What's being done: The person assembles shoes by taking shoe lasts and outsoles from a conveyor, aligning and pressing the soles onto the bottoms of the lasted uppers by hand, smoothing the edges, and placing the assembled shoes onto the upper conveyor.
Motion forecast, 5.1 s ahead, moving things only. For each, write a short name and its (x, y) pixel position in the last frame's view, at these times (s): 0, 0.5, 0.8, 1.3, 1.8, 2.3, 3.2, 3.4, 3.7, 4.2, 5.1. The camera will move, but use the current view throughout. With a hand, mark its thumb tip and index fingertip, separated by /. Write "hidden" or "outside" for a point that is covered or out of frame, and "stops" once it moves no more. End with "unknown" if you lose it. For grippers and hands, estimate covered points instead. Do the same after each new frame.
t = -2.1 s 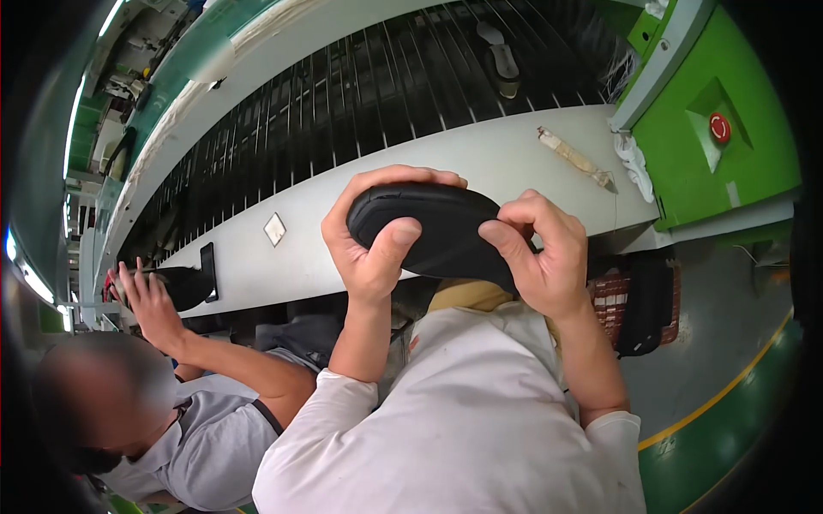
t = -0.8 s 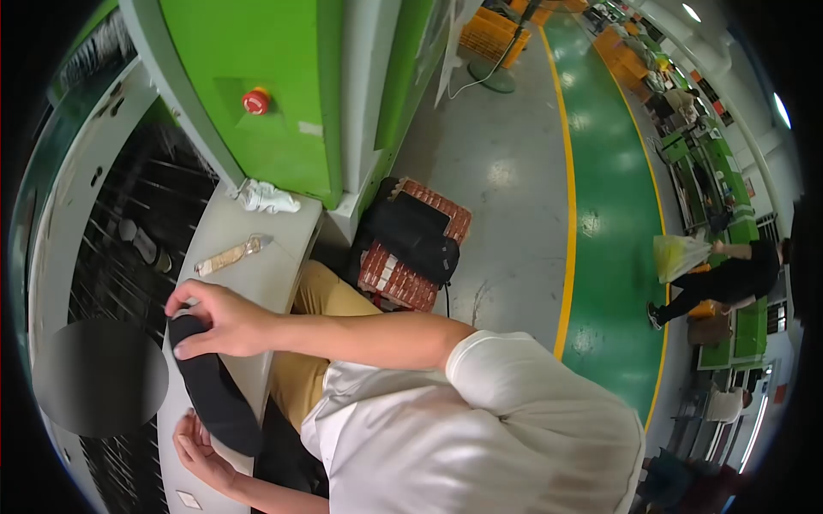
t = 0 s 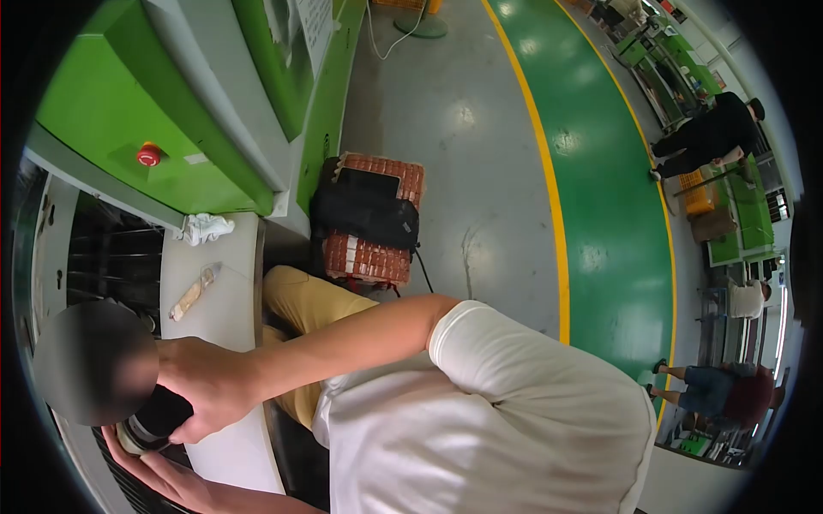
black shoe with sole on green last: (154, 414) (147, 434) (141, 440) (144, 445) (156, 453) (185, 459) (218, 446) (222, 445) (225, 446) (232, 450) (223, 431)
left hand: (135, 444)/(103, 416) (129, 458)/(115, 425) (123, 461)/(112, 431) (133, 459)/(116, 435) (167, 444)/(127, 450) (210, 452)/(153, 455) (225, 469)/(211, 467) (233, 462)/(219, 463) (246, 461)/(235, 468) (250, 459)/(251, 471) (248, 435)/(224, 441)
right hand: (182, 435)/(137, 387) (171, 443)/(124, 412) (163, 440)/(120, 417) (166, 447)/(122, 423) (187, 448)/(133, 438) (206, 456)/(178, 435) (220, 420)/(204, 413) (224, 421)/(209, 412) (230, 425)/(216, 417) (237, 428)/(221, 424) (223, 419)/(195, 406)

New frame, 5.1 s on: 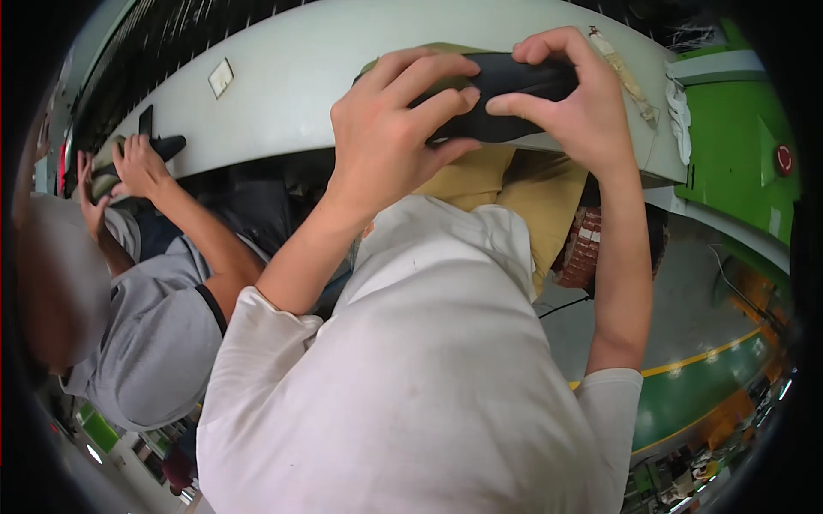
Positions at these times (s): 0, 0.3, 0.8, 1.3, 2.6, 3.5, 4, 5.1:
black shoe with sole on green last: (476, 95) (499, 95) (490, 95) (522, 96) (485, 65) (532, 72) (502, 42) (504, 84)
left hand: (464, 137)/(466, 99) (471, 123)/(443, 93) (511, 113)/(509, 57) (568, 124)/(579, 52) (480, 81)/(477, 45) (507, 88)/(478, 49) (479, 42)/(477, 77) (449, 124)/(418, 41)
right hand: (500, 102)/(527, 57) (534, 92)/(553, 59) (557, 95)/(564, 62) (655, 82)/(633, 56) (504, 89)/(536, 71) (563, 112)/(581, 107) (556, 75)/(599, 35) (677, 220)/(692, 223)

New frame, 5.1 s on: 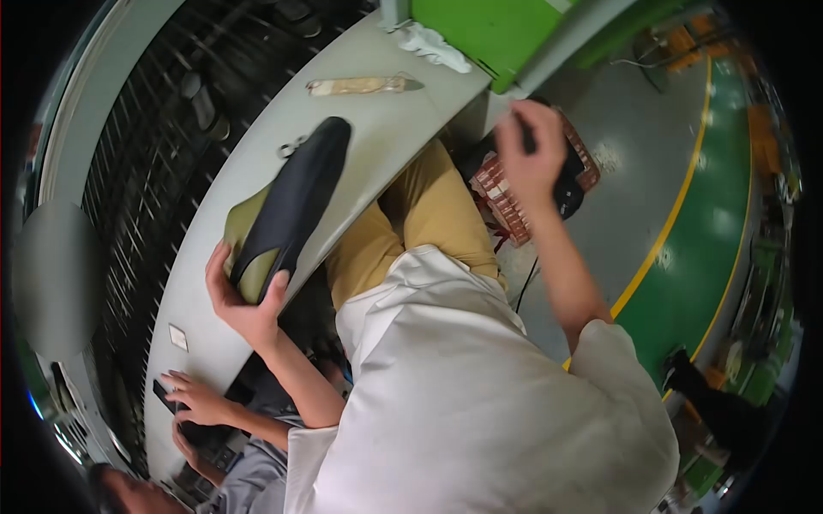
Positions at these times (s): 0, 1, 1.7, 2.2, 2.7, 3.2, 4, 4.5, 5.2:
black outsole: hidden hidden hidden hidden hidden (236, 107) (361, 138) (360, 116) (369, 119)
black upper on green last: (296, 13) (296, 13) (296, 13) (296, 13) (296, 13) (296, 13) (296, 13) (296, 13) (258, 34)
right hand: (501, 118)/(512, 103) (558, 163)/(570, 141) (531, 189)/(548, 161) (530, 190)/(549, 161) (530, 190)/(548, 161) (530, 188)/(548, 161) (401, 139)/(427, 89) (381, 123)/(398, 84) (372, 125)/(382, 85)

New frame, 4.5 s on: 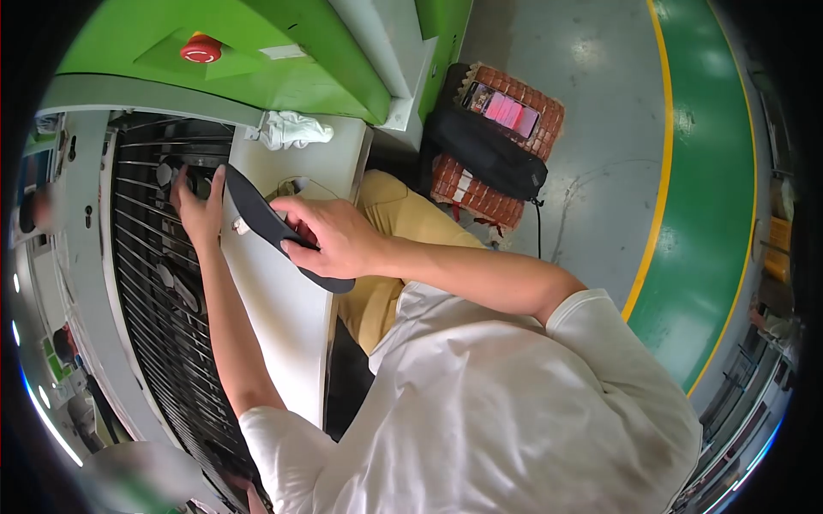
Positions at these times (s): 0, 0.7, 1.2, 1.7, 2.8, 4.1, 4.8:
black outsole: (283, 231) (294, 224) (294, 227) (290, 266) (290, 266) (290, 266) (282, 266)
black upper on green last: (184, 180) (176, 202) (221, 354) (249, 348) (254, 343) (254, 343) (247, 349)
left hand: (219, 169)/(185, 164) (180, 209)/(165, 204) (260, 378)/(239, 367) (249, 337)/(207, 329) (246, 334)/(209, 327) (243, 334)/(209, 327) (228, 350)/(198, 348)
right hand: (288, 248)/(276, 208) (285, 250)/(270, 211) (285, 256)/(266, 220) (358, 179)/(350, 157) (500, 128)/(503, 95) (500, 111)/(511, 85) (313, 297)/(273, 256)

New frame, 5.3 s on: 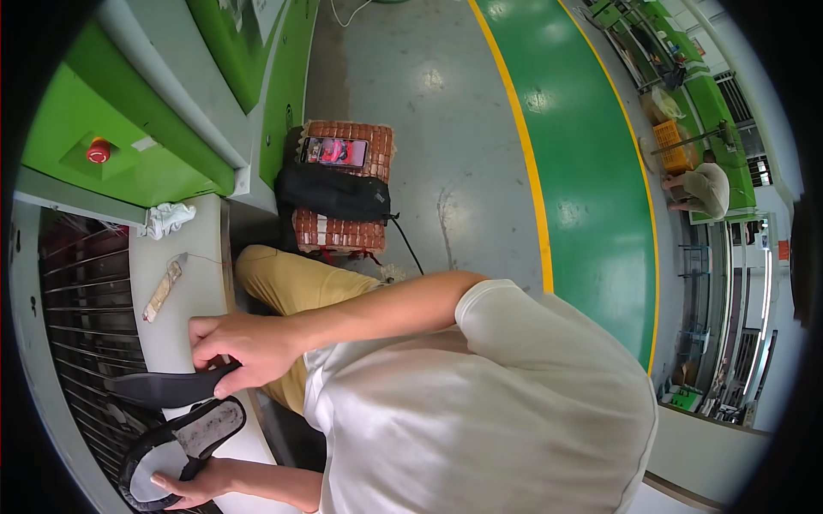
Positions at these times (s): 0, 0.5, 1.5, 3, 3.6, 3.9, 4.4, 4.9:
black outsole: (174, 385) (175, 400) (179, 432) (178, 434) (180, 435) (181, 433) (177, 444) (182, 436)
black upper on green last: (180, 450) (147, 493) (146, 490) (155, 498) (156, 500) (157, 497) stops
left hand: (152, 471)/(142, 477) (139, 483)/(118, 478) (132, 484)/(116, 471) outside/(121, 455) outside/(125, 459) outside/(124, 455) (155, 513)/(127, 457) (163, 510)/(132, 464)
right hand: (229, 394)/(209, 371) (197, 427)/(188, 398) (169, 450)/(178, 440) (171, 459)/(182, 443) (174, 459)/(185, 443) (173, 458)/(185, 441) (177, 452)/(188, 435) (184, 432)/(182, 421)

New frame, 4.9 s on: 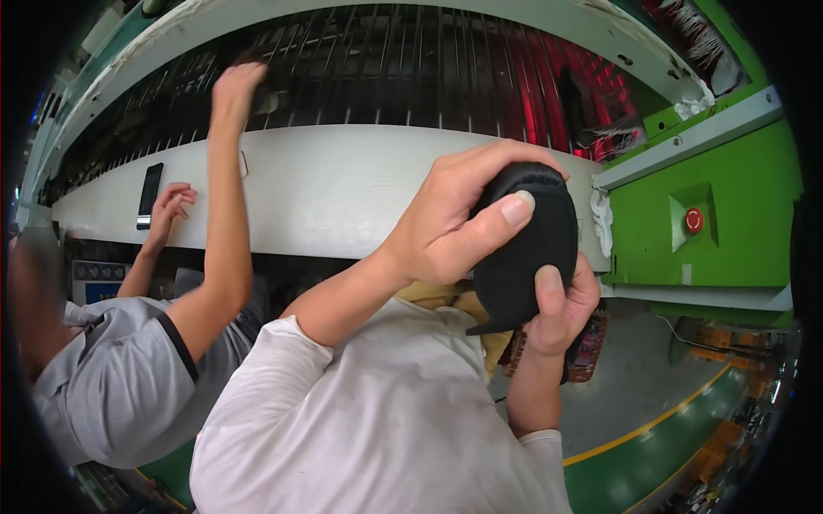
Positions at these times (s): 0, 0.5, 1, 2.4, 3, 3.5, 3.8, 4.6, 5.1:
black outsole: (525, 251) (510, 266) (502, 255) (530, 187) (540, 190) (536, 181) (509, 191) (429, 233) (434, 255)
black upper on green last: (521, 199) (502, 215) (497, 202) (496, 200) (509, 203) (505, 200) (488, 191) (424, 211) (432, 231)
left hand: (523, 212)/(551, 176) (527, 233)/(547, 197) (515, 202)/(538, 181) (482, 99)/(527, 133) (486, 119)/(507, 145) (493, 118)/(513, 126) (478, 176)/(482, 126) (424, 209)/(415, 164) (434, 239)/(426, 188)
right hand: (547, 276)/(536, 259) (520, 284)/(526, 290) (515, 265)/(521, 271) (521, 157)/(535, 156) (534, 176)/(547, 156) (524, 166)/(550, 155) (516, 197)/(539, 187) (454, 233)/(481, 235) (462, 252)/(506, 249)

